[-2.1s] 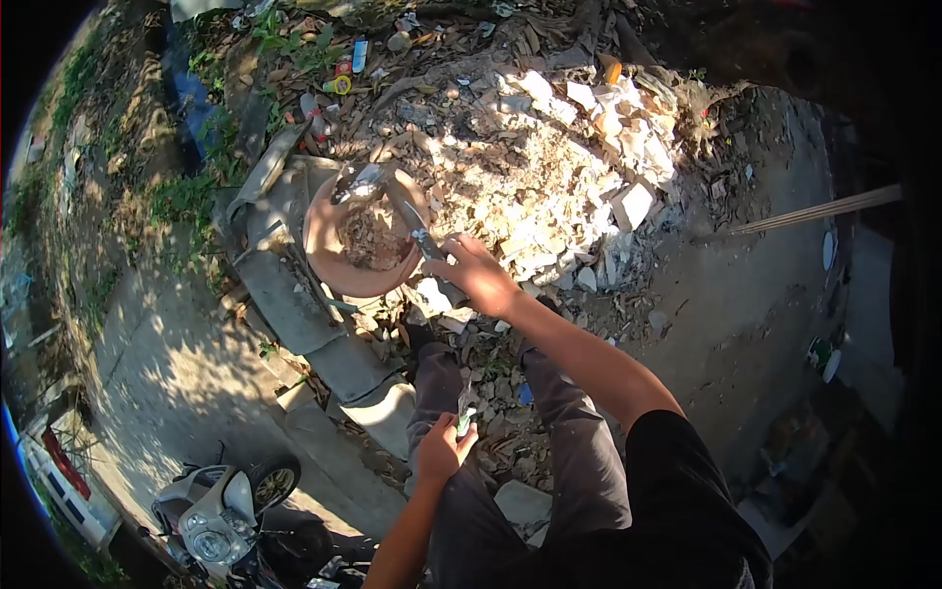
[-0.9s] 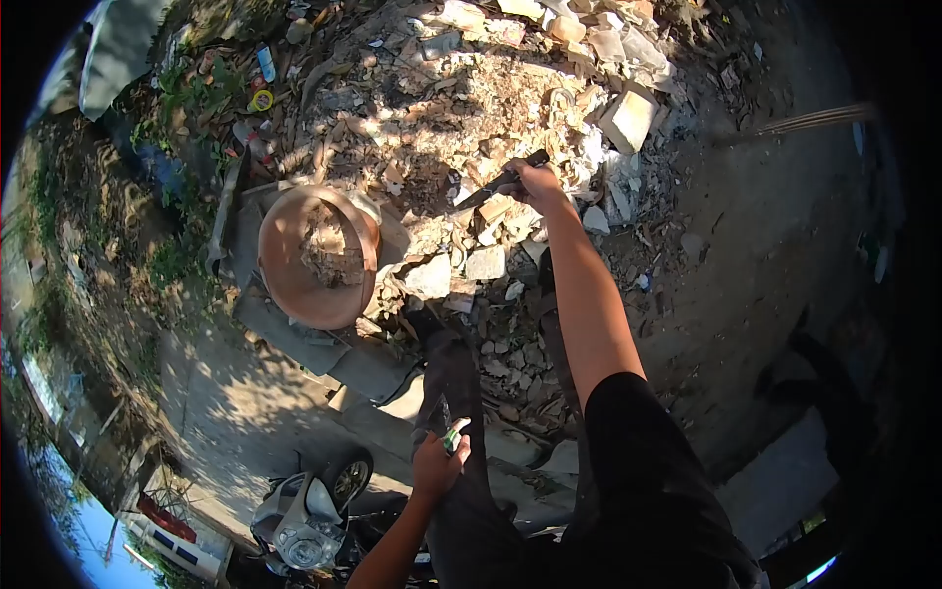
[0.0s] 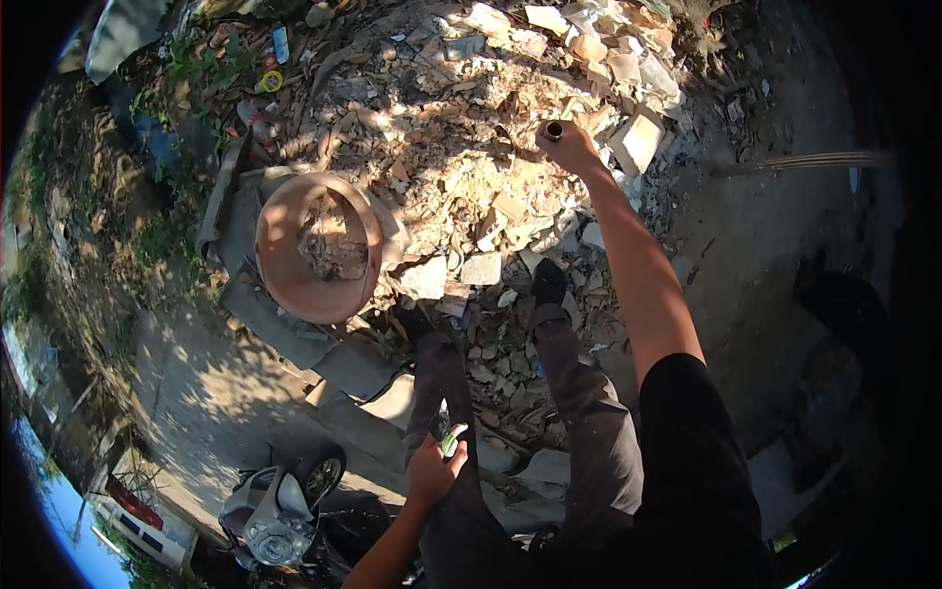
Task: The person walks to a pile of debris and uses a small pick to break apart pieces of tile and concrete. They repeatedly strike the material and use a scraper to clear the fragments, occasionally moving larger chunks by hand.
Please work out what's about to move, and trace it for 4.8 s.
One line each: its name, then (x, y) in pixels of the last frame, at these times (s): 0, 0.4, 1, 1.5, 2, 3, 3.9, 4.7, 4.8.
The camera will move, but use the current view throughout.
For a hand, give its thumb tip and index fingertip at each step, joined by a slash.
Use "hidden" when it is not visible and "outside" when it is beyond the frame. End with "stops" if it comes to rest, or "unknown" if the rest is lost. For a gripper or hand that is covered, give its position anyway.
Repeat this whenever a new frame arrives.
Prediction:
small metal hand pick (hoe): (548, 134) (528, 123) (569, 182) (490, 210) (311, 266) (457, 177) (491, 106) (500, 147) (498, 153)
green-handled scraper: (446, 430) (454, 432) (453, 435) (446, 442) (444, 443) (453, 443) (412, 436) (415, 425) (416, 422)
left hand: (466, 447)/(462, 431) (473, 451)/(469, 435) (468, 450)/(457, 449) (457, 454)/(448, 451) (454, 458)/(446, 456) (465, 455)/(457, 455) (431, 451)/(431, 432) (437, 447)/(435, 427) (439, 446)/(435, 425)
right hand: (536, 137)/(542, 140) (523, 128)/(527, 121) (569, 191)/(573, 179) (514, 237)/(508, 215) (378, 326)/(354, 298) (478, 179)/(467, 176) (518, 86)/(513, 96) (492, 140)/(491, 140) (497, 156)/(496, 155)

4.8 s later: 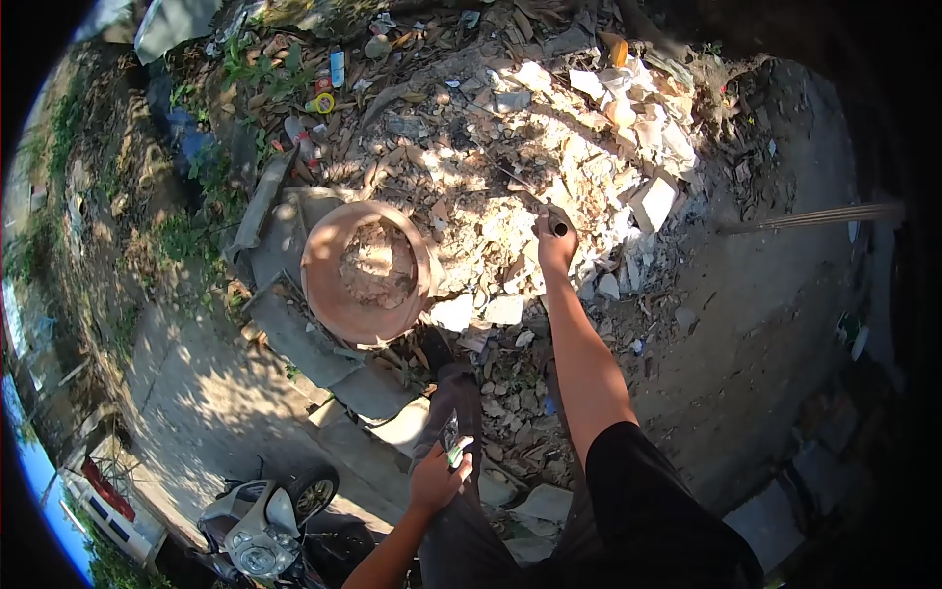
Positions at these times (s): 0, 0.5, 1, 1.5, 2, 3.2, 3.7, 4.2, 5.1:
small metal hand pick (hoe): (543, 208) (619, 281) (664, 307) (666, 323) (723, 336) (698, 377) (505, 343) (350, 312) (662, 261)
green-handled scraper: (452, 439) (456, 447) (439, 430) (436, 486) (579, 410) (541, 413) (397, 460) (405, 454) (448, 445)
left hand: (472, 461)/(468, 443) (470, 456)/(454, 449) (458, 441)/(441, 434) (457, 488)/(445, 479) (587, 443)/(570, 433) (550, 433)/(543, 424) (420, 466)/(421, 459) (425, 469)/(421, 458) (461, 458)/(460, 456)
right hand: (542, 210)/(541, 209) (619, 283)/(618, 276) (665, 308)/(664, 296) (661, 321)/(660, 309) (716, 344)/(720, 329) (684, 405)/(693, 391) (538, 400)/(529, 377) (419, 360)/(402, 367) (651, 271)/(657, 260)

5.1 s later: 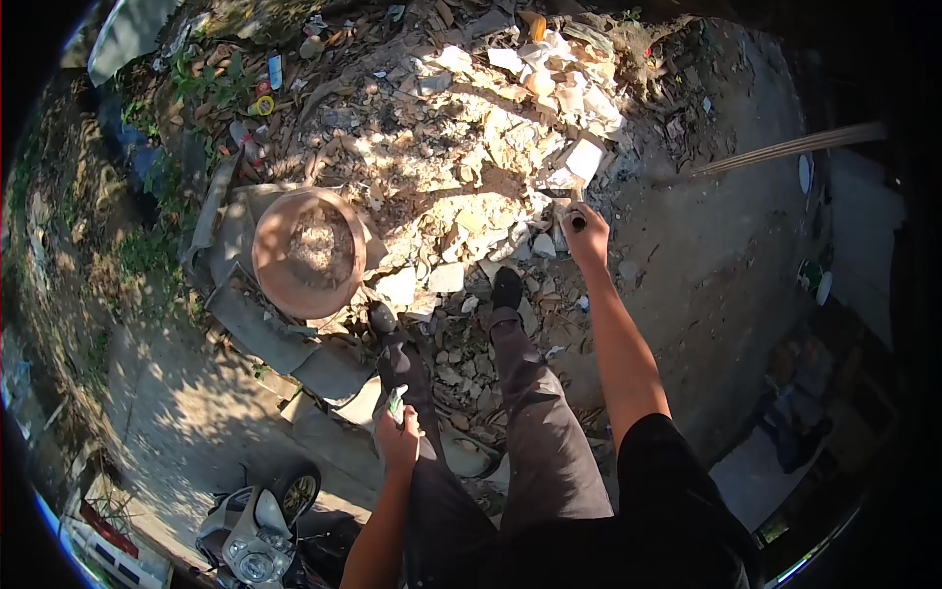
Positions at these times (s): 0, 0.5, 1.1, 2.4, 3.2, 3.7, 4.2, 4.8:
small metal hand pick (hoe): (577, 206) (500, 71) (483, 120) (480, 160) (418, 206) (318, 270) (354, 273) (715, 487)
green-handled scraper: (396, 398) (338, 414) (345, 418) (391, 414) (410, 426) (415, 431) (355, 429) (203, 469)
left hand: (410, 409)/(409, 408) (373, 404)/(363, 391) (375, 407)/(368, 395) (399, 424)/(396, 415) (417, 435)/(407, 418) (423, 439)/(414, 422) (370, 433)/(362, 419) (251, 479)/(255, 467)
right hand: (567, 216)/(572, 206) (502, 97)/(499, 90) (488, 140)/(485, 137) (507, 160)/(505, 157) (430, 209)/(430, 202) (355, 308)/(350, 277) (377, 320)/(371, 303) (685, 510)/(683, 498)

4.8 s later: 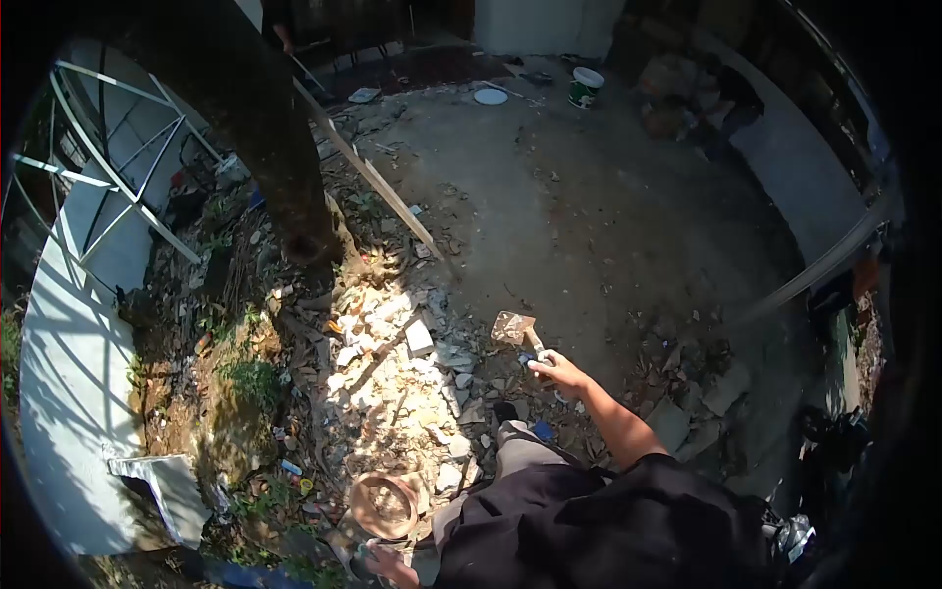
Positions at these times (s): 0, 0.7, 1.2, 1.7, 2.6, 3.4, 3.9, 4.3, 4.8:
small metal hand pick (hoe): (531, 339) (646, 355) (681, 333) (625, 505) hidden (426, 407) (418, 438) (408, 446) (402, 444)
green-handled scraper: (350, 551) (352, 377) (425, 425) hidden hidden (387, 518) (411, 458) (403, 466) (397, 464)
short dark stick: hidden hidden hidden hidden hidden hidden hidden (390, 406) (373, 359)
left hand: (368, 542)/(372, 542) (409, 371)/(416, 378) (506, 423)/(507, 423) outside unknown
right hand: (534, 367)/(536, 364) (637, 365)/(635, 361) (660, 345)/(654, 347) (611, 510)/(610, 515) unknown

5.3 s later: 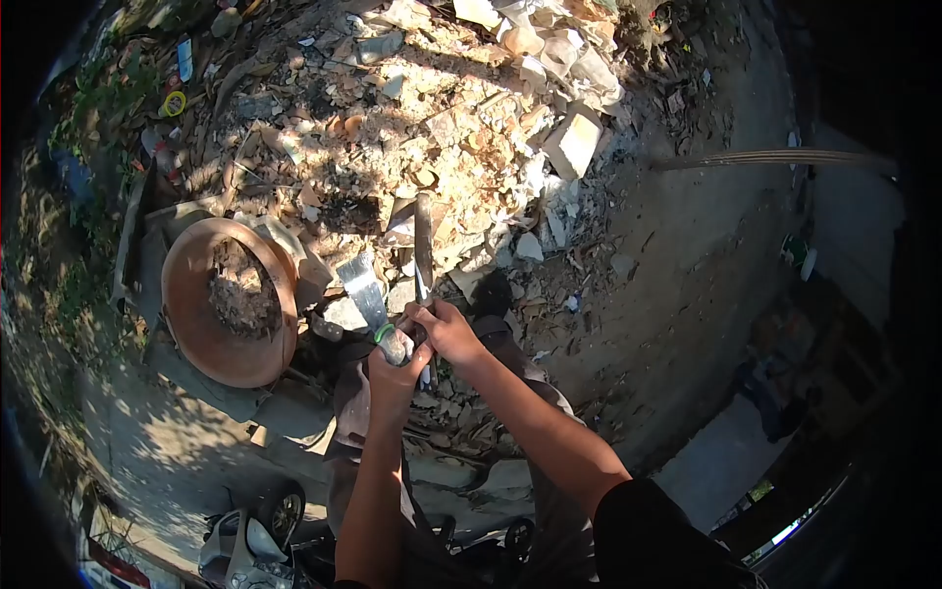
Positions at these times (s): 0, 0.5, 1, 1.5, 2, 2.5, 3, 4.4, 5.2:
small metal hand pick (hoe): (424, 268) (374, 243) (429, 185) (436, 168) (456, 190) (478, 168) (244, 308) (221, 433) (453, 284)
green-handled scraper: (372, 305) (321, 314) (311, 315) (310, 318) (317, 401) (267, 441) (244, 471) (242, 534) (353, 482)
left hand: (430, 344)/(418, 324) (388, 331)/(378, 322) (375, 335)/(367, 324) (370, 336)/(364, 325) (375, 405)/(364, 395) (307, 448)/(310, 450) (272, 478)/(290, 486) (248, 542)/(256, 533) (379, 504)/(372, 496)
right hand: (415, 302)/(408, 315) (417, 253)/(427, 237) (469, 177)/(476, 171) (472, 164)/(475, 159) (491, 210)/(490, 206) (552, 176)/(550, 178) (286, 296)/(282, 289) (207, 436)/(200, 393) (508, 293)/(511, 290)

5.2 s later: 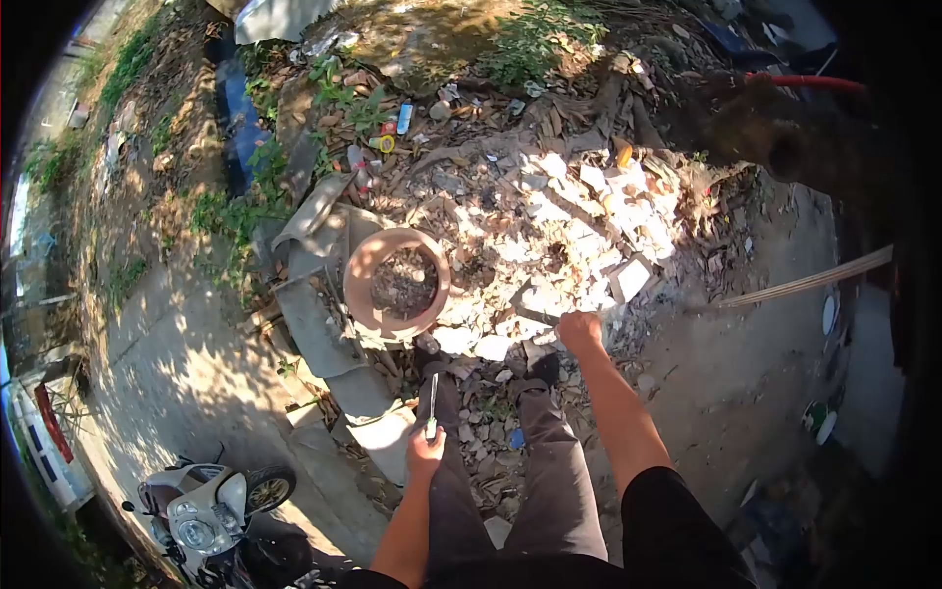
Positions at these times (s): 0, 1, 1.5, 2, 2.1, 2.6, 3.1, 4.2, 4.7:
small metal hand pick (hoe): (540, 317) (544, 267) (552, 244) (503, 235) (525, 246) (526, 258) (552, 249) (400, 310) (408, 307)
left hand: (442, 428)/(436, 426) (456, 406)/(454, 417) (454, 400)/(450, 411) (453, 400)/(448, 412) (453, 399)/(448, 411) (449, 402)/(446, 412) (454, 408)/(447, 413) (442, 424)/(432, 417) (448, 420)/(441, 422)
right hand: (566, 329)/(568, 330) (565, 271)/(573, 262) (574, 251)/(583, 248) (521, 243)/(533, 243) (542, 254)/(555, 251) (547, 265)/(550, 264) (576, 259)/(577, 257) (435, 301)/(429, 293) (451, 314)/(442, 312)

